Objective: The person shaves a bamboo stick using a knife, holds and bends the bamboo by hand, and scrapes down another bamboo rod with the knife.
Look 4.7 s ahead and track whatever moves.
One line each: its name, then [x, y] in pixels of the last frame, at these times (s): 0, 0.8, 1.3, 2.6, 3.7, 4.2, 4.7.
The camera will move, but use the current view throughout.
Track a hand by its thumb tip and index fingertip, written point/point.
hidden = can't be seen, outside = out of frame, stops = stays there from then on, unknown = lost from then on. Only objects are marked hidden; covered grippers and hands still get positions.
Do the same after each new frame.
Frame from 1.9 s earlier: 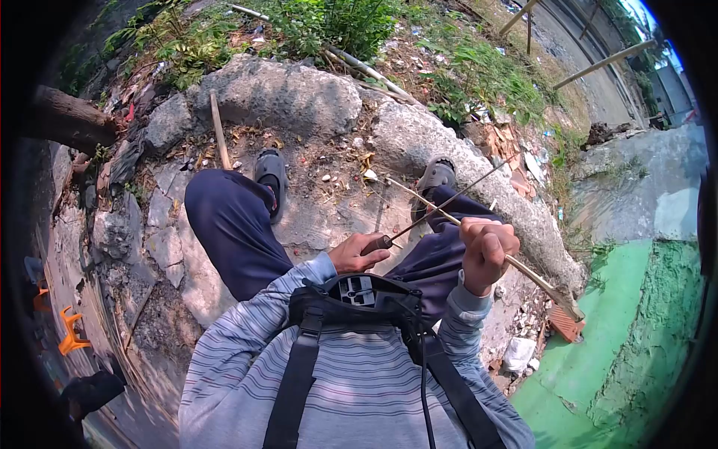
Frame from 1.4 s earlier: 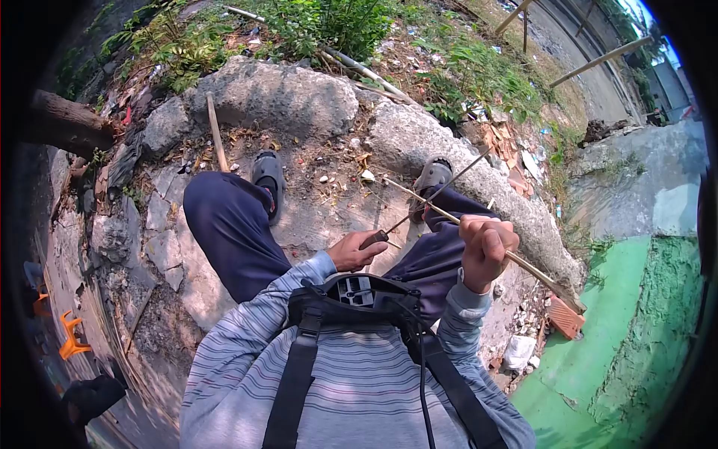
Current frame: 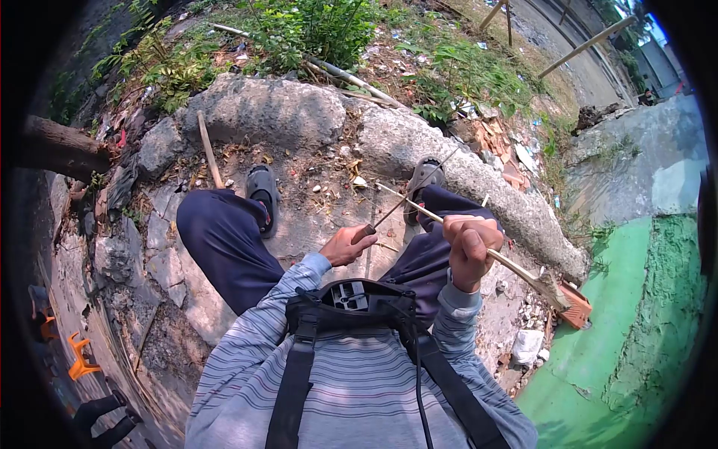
long knife with brown handle: [402, 201] [385, 199] [392, 199] [394, 206] [386, 201] stops
tapered bamboo stick with knobby end: [476, 242] [469, 242] hidden [462, 242] hidden [460, 239] hidden

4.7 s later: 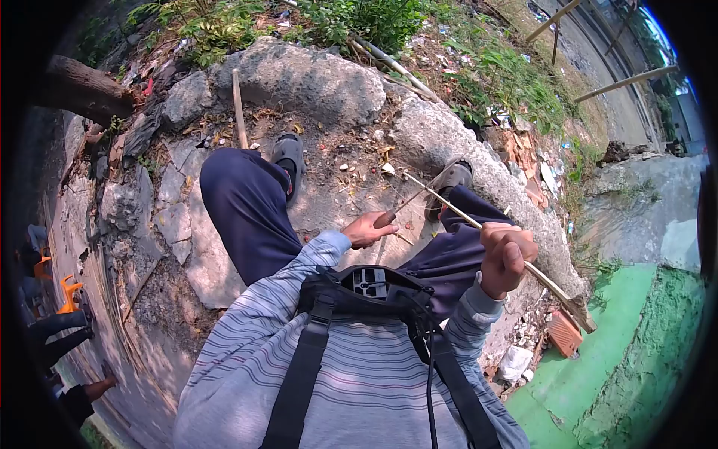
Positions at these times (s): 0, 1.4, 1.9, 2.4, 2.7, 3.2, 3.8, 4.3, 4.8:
tapered bamboo stick with knobby end: hidden [496, 257] [499, 260] [517, 245] [519, 246] [517, 240] [519, 239] [520, 243] [515, 249]
left hand: [398, 229]/[385, 232] [399, 233]/[388, 232] [397, 240]/[394, 233] [394, 243]/[382, 241] [392, 242]/[383, 240] [390, 235]/[382, 230] stops

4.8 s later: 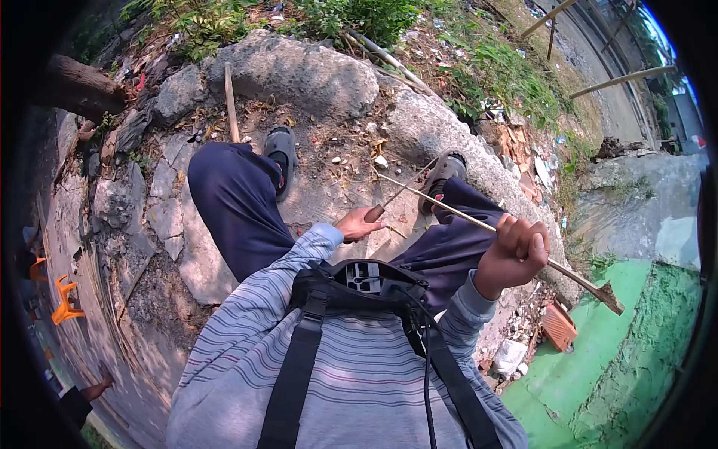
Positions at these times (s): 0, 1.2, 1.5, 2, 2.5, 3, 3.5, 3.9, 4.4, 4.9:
long knife with brown handle: [399, 191] [401, 191] [394, 186] [390, 186] [379, 189] [400, 200] [387, 158] [396, 165] [393, 165] [434, 190]
tapered bamboo stick with knobby end: [512, 241] [515, 236] [514, 235] [512, 235] [516, 233] [533, 221] [523, 199] [518, 212] [520, 227] [513, 233]
left hand: [387, 224]/[374, 223] [385, 225]/[374, 221] [379, 223]/[368, 222] [375, 223]/[365, 222] [362, 221]/[355, 216] [383, 232]/[377, 225] [374, 206]/[366, 200] [379, 209]/[369, 204] [379, 207]/[368, 202] [400, 230]/[393, 218]
right hand: [535, 237]/[525, 253] [539, 232]/[528, 250] [537, 231]/[527, 249] [537, 234]/[526, 250] [545, 231]/[533, 246] [577, 211]/[562, 230] [561, 197]/[547, 214] [548, 221]/[538, 233] [554, 239]/[540, 250] [549, 253]/[534, 261]

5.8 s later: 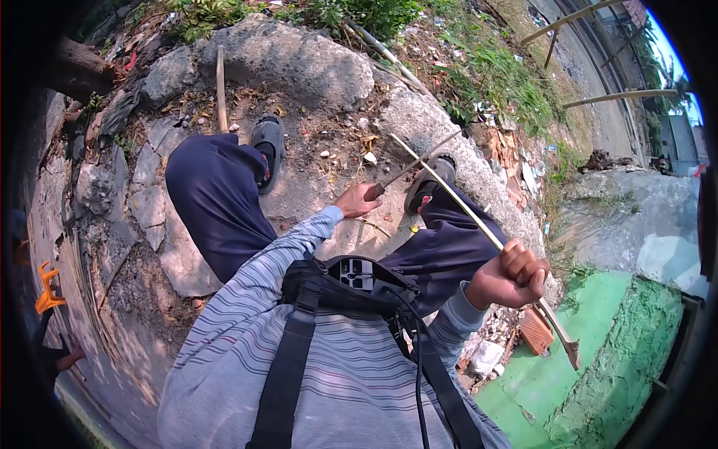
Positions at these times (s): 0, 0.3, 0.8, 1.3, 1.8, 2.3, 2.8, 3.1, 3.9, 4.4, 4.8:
long knife with brown handle: [408, 168] [415, 164] [418, 156] [425, 159] [418, 149] [432, 159] [445, 168] [448, 168] [442, 164] stops
tapered bamboo stick with knobby end: [503, 249] [505, 242] [499, 234] [502, 229] [501, 229] [501, 225] [502, 224] [501, 224] [503, 227] stops
left hand: [381, 203]/[374, 197] [386, 199]/[380, 191] [392, 191]/[386, 185] [398, 194]/[388, 188] [391, 184]/[383, 180] [395, 189]/[389, 184] [401, 191]/[400, 185] stops
right hand: [542, 272]/[523, 279] [551, 270]/[530, 279] [547, 274]/[529, 281] [559, 268]/[541, 279] [556, 270]/[538, 281] [565, 267]/[549, 277] stops

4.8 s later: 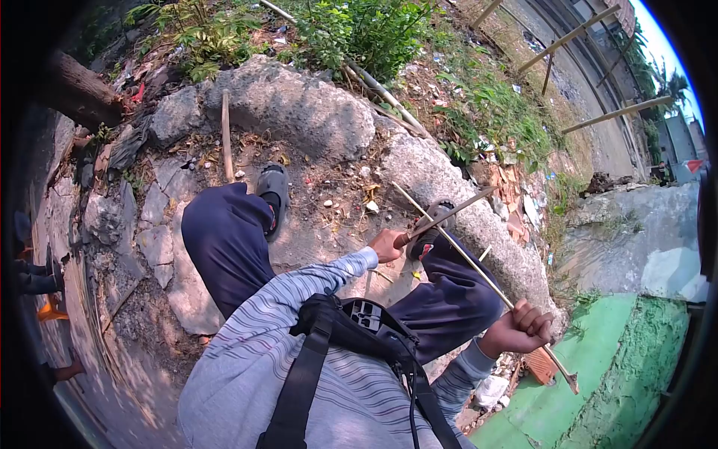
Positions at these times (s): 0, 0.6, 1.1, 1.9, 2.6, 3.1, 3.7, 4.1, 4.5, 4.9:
long knife with brown handle: [441, 218] [446, 215] [493, 235] [544, 261] [520, 213] [530, 232] [525, 246] [528, 256] [520, 250] [546, 273]
tapered bamboo stick with knobby end: [496, 288] [510, 315] [510, 346] [546, 301] [499, 226] [498, 238] [515, 256] [510, 275] [507, 285] [528, 295]
left hand: [401, 248]/[400, 243] [403, 251]/[398, 242] [453, 280]/[433, 272] [486, 318]/[495, 287] [483, 270]/[478, 256] [486, 284]/[483, 266] [481, 291]/[486, 274] [477, 305]/[500, 240] [468, 303]/[508, 260] [489, 321]/[520, 293]
right hand: [551, 322]/[534, 331] [545, 325]/[529, 334] [541, 367]/[520, 359] [541, 315]/[539, 307] [501, 255]/[489, 240] [489, 261]/[477, 244] [491, 265]/[489, 250] [483, 269]/[455, 264] [467, 263]/[453, 249] [501, 271]/[479, 254]

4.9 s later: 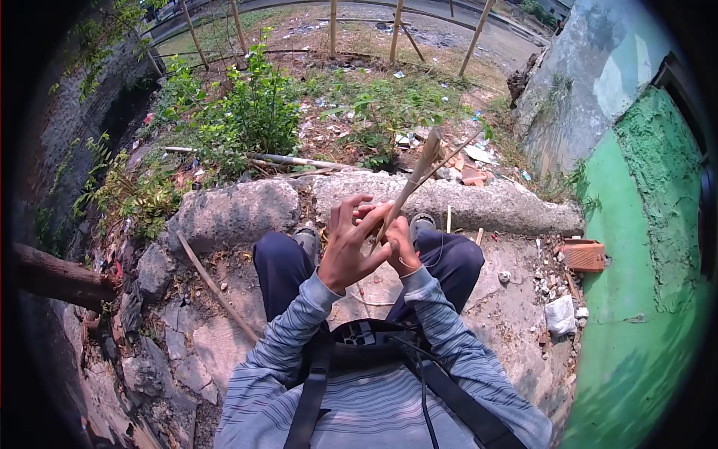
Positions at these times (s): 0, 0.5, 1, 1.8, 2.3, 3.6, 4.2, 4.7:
long knife with brown handle: [431, 176] [421, 184] [381, 238] [330, 213] [328, 215] [329, 211] stops
tapered bamboo stick with knobby end: [401, 200] [321, 205] [275, 162] [264, 186] [264, 198] [274, 244] stops
left hand: [390, 243]/[387, 203] [349, 207]/[339, 215] [288, 145]/[296, 169] [287, 164]/[288, 191] [291, 173]/[296, 201] [309, 209]/[301, 236] [308, 210]/[301, 234] [303, 205]/[298, 232]
right hand: [387, 205]/[364, 209] [404, 203]/[401, 209] [368, 255]/[372, 260] [338, 260]/[341, 263] [337, 259]/[341, 264] [328, 259]/[337, 262] stops

